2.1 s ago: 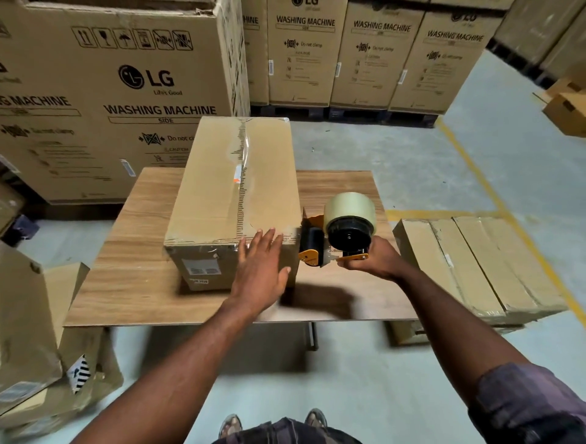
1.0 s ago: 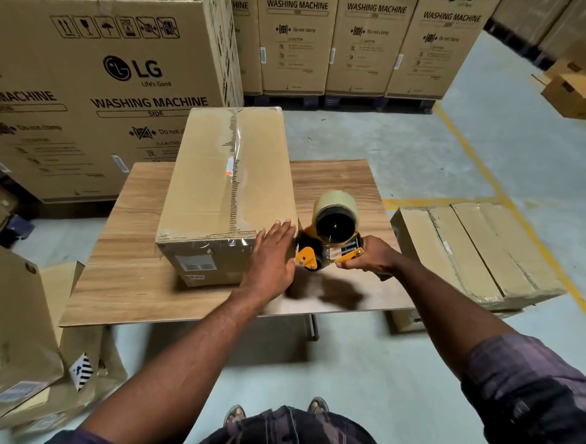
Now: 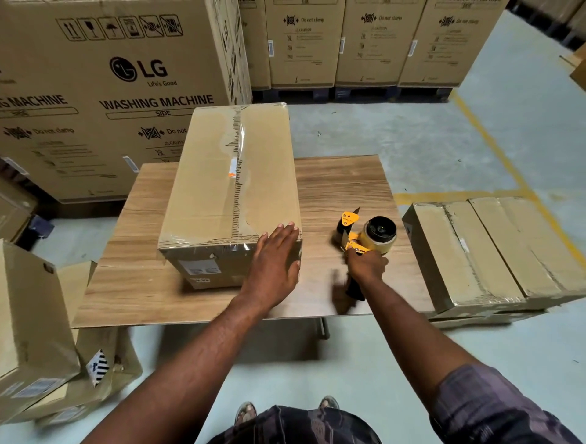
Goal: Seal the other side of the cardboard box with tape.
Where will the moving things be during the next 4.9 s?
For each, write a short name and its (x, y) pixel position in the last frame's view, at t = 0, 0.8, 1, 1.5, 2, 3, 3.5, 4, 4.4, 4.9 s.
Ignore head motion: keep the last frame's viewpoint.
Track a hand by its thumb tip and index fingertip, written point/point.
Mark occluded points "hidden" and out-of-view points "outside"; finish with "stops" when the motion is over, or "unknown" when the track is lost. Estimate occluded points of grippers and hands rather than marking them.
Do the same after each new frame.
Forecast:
left hand: (297, 258)/(294, 224) (292, 255)/(294, 224) (291, 258)/(293, 225) (284, 239)/(286, 225) (286, 253)/(286, 224) (274, 246)/(272, 235) (266, 245)/(263, 234) (247, 248)/(244, 234) (236, 251)/(235, 235) (213, 256)/(212, 235)
right hand: (350, 246)/(365, 256) (287, 252)/(299, 235) (286, 259)/(301, 235) (295, 240)/(294, 221) (309, 257)/(295, 224) (284, 237)/(289, 235) (275, 240)/(276, 235) (276, 246)/(278, 238) (255, 245)/(255, 239) (251, 249)/(248, 237)

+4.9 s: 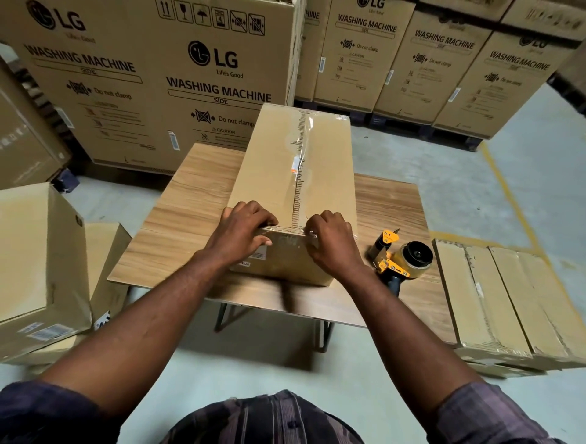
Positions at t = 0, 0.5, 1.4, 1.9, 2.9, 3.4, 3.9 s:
left hand: (272, 241)/(275, 221) (250, 229)/(249, 218) (230, 242)/(228, 230) (240, 260)/(223, 218) (238, 221)/(238, 204) (257, 181)/(244, 159) (272, 145)/(256, 127)
right hand: (308, 243)/(307, 231) (269, 231)/(277, 223) (213, 223)/(235, 220) (228, 232)/(239, 221) (324, 225)/(354, 216) (332, 182)/(349, 181) (334, 147)/(351, 155)

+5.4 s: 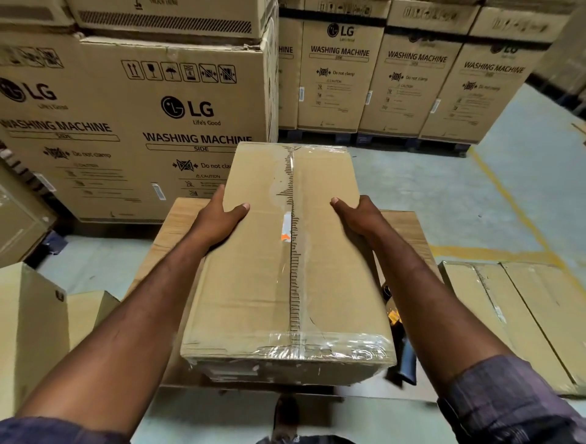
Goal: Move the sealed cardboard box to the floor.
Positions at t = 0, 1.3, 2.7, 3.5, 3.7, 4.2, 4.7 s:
cardboard box with orange-white sticker and striped seam: (290, 245) (438, 412) (554, 302) (511, 301) (502, 304) (489, 306) (499, 308)
left hand: (247, 204)/(231, 188) (409, 397)/(376, 358) (584, 271)/(555, 257) (527, 272)/(506, 261) (515, 276)/(496, 264) (504, 282)/(487, 270) (516, 284)/(492, 273)
right hand: (330, 195)/(348, 202) (565, 387)/(552, 373) outside (578, 269)/(573, 270) (566, 272)/(563, 274) (554, 277)/(552, 278) (565, 278)/(564, 278)

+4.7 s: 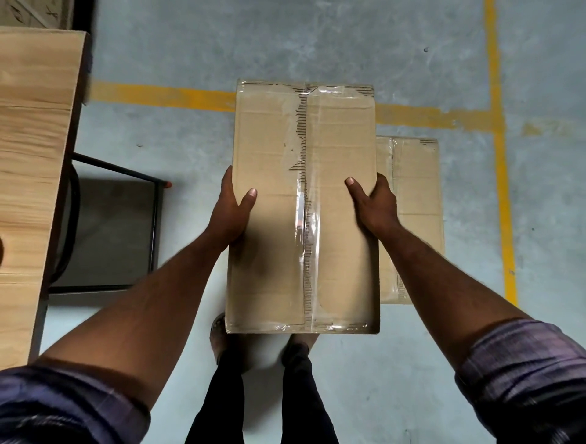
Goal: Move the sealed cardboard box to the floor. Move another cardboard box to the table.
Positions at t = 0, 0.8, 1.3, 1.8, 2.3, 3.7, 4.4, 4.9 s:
cardboard box with orange-white sticker and striped seam: (305, 207) (310, 189) stops
left hand: (254, 189)/(233, 167) (214, 282)/(183, 247) outside outside outside outside outside outside
right hand: (350, 178)/(368, 175) (291, 269)/(309, 244) outside/(35, 403) outside outside outside outside outside

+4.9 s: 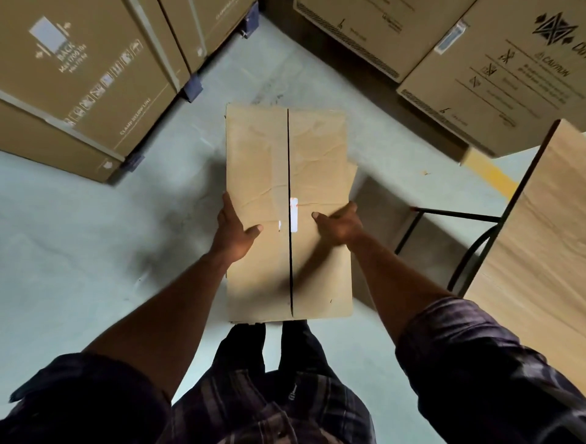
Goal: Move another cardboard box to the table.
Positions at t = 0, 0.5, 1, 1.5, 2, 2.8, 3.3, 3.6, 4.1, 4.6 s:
cardboard box with white sticker: (289, 213) (291, 216) (312, 218) (368, 237) (444, 302) outside outside outside outside outside
left hand: (259, 228)/(223, 194) (264, 226)/(225, 191) (289, 226)/(242, 196) (358, 262)/(324, 228) (466, 401)/(421, 326) outside outside outside outside outside
right hand: (310, 213)/(338, 215) (318, 214)/(343, 209) (359, 214)/(383, 205) (455, 262)/(471, 243) outside outside outside outside outside outside

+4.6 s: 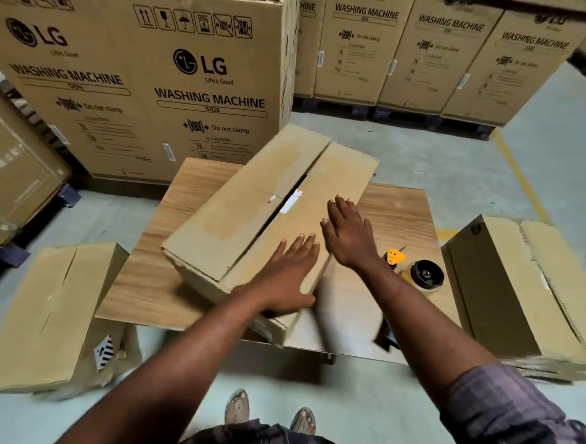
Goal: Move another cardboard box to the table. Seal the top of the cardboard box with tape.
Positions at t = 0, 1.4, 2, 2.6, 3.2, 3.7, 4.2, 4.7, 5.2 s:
orange and black tape dispenser: (412, 279) (412, 279) (404, 295) (395, 291) (445, 234) (400, 193) (284, 166) (238, 160) (243, 175)
cardboard box with white sticker: (273, 223) (273, 208) stops
left hand: (311, 296)/(318, 240) (220, 243)/(231, 208) (371, 317)/(381, 306) (403, 337)/(413, 331) (419, 238)/(432, 249) (354, 210)/(374, 216) (235, 181)/(238, 180) (164, 161)/(167, 167) (184, 176)/(192, 188)
right hand: (326, 220)/(332, 203) (304, 253)/(319, 229) (408, 317)/(420, 313) (415, 295)/(403, 322) (454, 259)/(449, 270) (416, 237)/(413, 238) (285, 189)/(296, 182) (221, 166)/(239, 159) (228, 178)/(240, 167)

